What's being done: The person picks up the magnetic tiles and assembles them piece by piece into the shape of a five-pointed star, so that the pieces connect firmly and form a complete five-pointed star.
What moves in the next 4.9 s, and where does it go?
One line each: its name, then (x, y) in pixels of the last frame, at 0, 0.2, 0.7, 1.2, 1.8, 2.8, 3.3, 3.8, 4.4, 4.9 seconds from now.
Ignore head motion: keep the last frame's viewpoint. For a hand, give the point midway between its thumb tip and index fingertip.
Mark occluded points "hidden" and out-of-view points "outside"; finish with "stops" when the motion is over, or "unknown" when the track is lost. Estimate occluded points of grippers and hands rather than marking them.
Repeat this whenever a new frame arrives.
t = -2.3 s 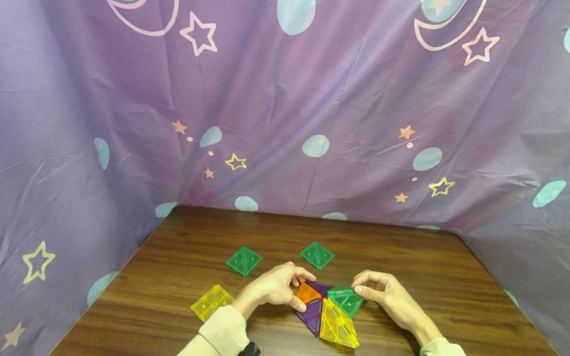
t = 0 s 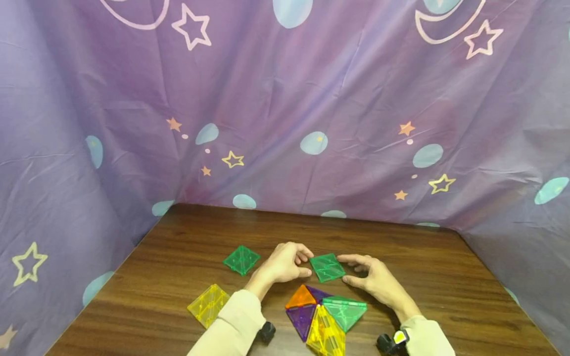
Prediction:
green diamond magnetic tile piece: (327, 267) (327, 268) (323, 270) (327, 269) (330, 272) (339, 283) (338, 283) (339, 284) (337, 289) (337, 289)
green diamond magnetic tile piece: (241, 260) (241, 260) (241, 260) (241, 260) (241, 260) (241, 260) (241, 260) (246, 260) (259, 258) (285, 259)
left hand: (319, 265) (318, 263) (318, 265) (323, 260) (325, 263) (318, 289) (316, 284) (270, 247) (265, 256) (283, 254)
right hand: (346, 265) (346, 265) (344, 268) (348, 265) (349, 264) (354, 266) (351, 267) (351, 267) (349, 266) (348, 252)

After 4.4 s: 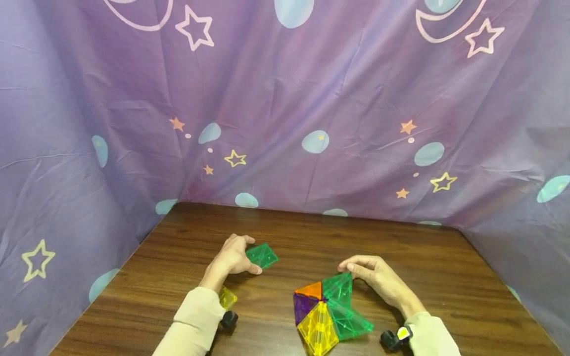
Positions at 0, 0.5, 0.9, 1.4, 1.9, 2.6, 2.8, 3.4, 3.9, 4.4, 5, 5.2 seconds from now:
multicolored magnetic tile star assembly: (326, 311) (326, 311) (326, 311) (326, 311) (326, 311) (326, 311) (326, 311) (326, 311) (326, 311) (332, 305) (328, 294) (328, 293)
green diamond magnetic tile piece: (338, 287) (338, 287) (338, 287) (338, 287) (338, 287) (338, 287) (338, 287) (338, 287) (337, 285) (327, 275) (326, 266) (327, 264)
green diamond magnetic tile piece: (262, 256) (287, 257) (308, 259) (319, 262) (322, 262) (325, 265) (324, 264) (316, 263) (311, 262) (301, 271) (302, 278) (302, 275)
left hand: (267, 254) (285, 252) (310, 256) (315, 260) (318, 257) (320, 257) (318, 256) (313, 253) (306, 251) (295, 258) (300, 262) (302, 259)
right hand: (351, 264) (350, 251) (342, 253) (338, 256) (340, 257) (346, 252) (354, 248) (374, 288) (368, 308) (369, 287) (367, 277) (366, 277)

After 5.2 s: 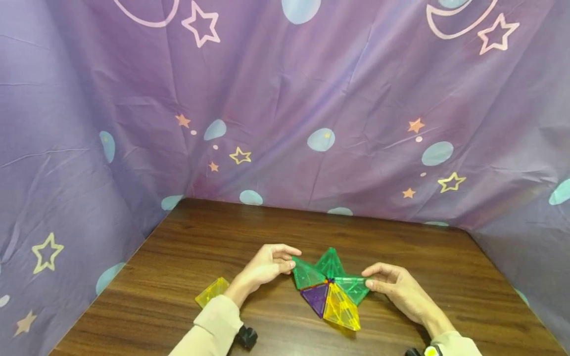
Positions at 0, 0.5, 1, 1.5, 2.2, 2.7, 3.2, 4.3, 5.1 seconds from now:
multicolored magnetic tile star assembly: (331, 292) (333, 288) (333, 288) (335, 284) (341, 273) (349, 268) stops
green diamond magnetic tile piece: (330, 263) (334, 262) (335, 261) (336, 259) (344, 250) (353, 247) stops
green diamond magnetic tile piece: (305, 274) (309, 269) (307, 268) (309, 266) (319, 255) (328, 249) stops
yellow diamond magnetic tile piece: (212, 292) (212, 292) (212, 292) (212, 292) (217, 300) (239, 288) (266, 273) (271, 282) (276, 280)
left hand: (305, 257) (305, 254) (301, 253) (261, 250) (222, 291) (244, 283) (267, 270) (272, 277) (279, 275)
right hand: (370, 277) (370, 280) (372, 280) (373, 275) (379, 267) (385, 263) (390, 262) (298, 269) (298, 273)

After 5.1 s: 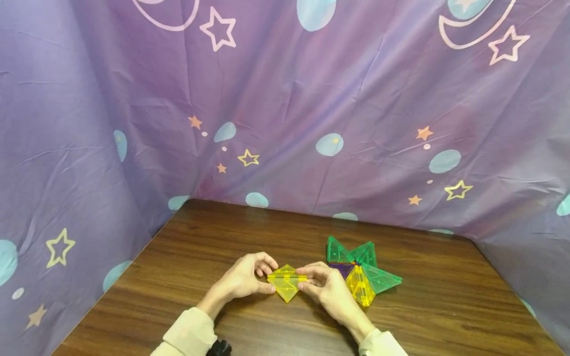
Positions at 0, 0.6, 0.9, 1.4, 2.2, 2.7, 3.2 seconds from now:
multicolored magnetic tile star assembly: (358, 272) (358, 272) (358, 272) (358, 272) (354, 272) (344, 284) (340, 287)
green diamond magnetic tile piece: (364, 254) (364, 254) (364, 254) (364, 254) (362, 256) (356, 267) (354, 271)
green diamond magnetic tile piece: (338, 251) (338, 251) (338, 251) (338, 251) (335, 252) (327, 261) (325, 261)
yellow diamond magnetic tile piece: (287, 282) (289, 280) (289, 280) (289, 280) (291, 278) (311, 282) (313, 282)
left hand: (284, 278) (287, 269) (286, 270) (286, 271) (285, 268) (304, 271) (308, 272)
right hand: (304, 276) (307, 274) (303, 272) (359, 222) (384, 256) (377, 258) (371, 263)

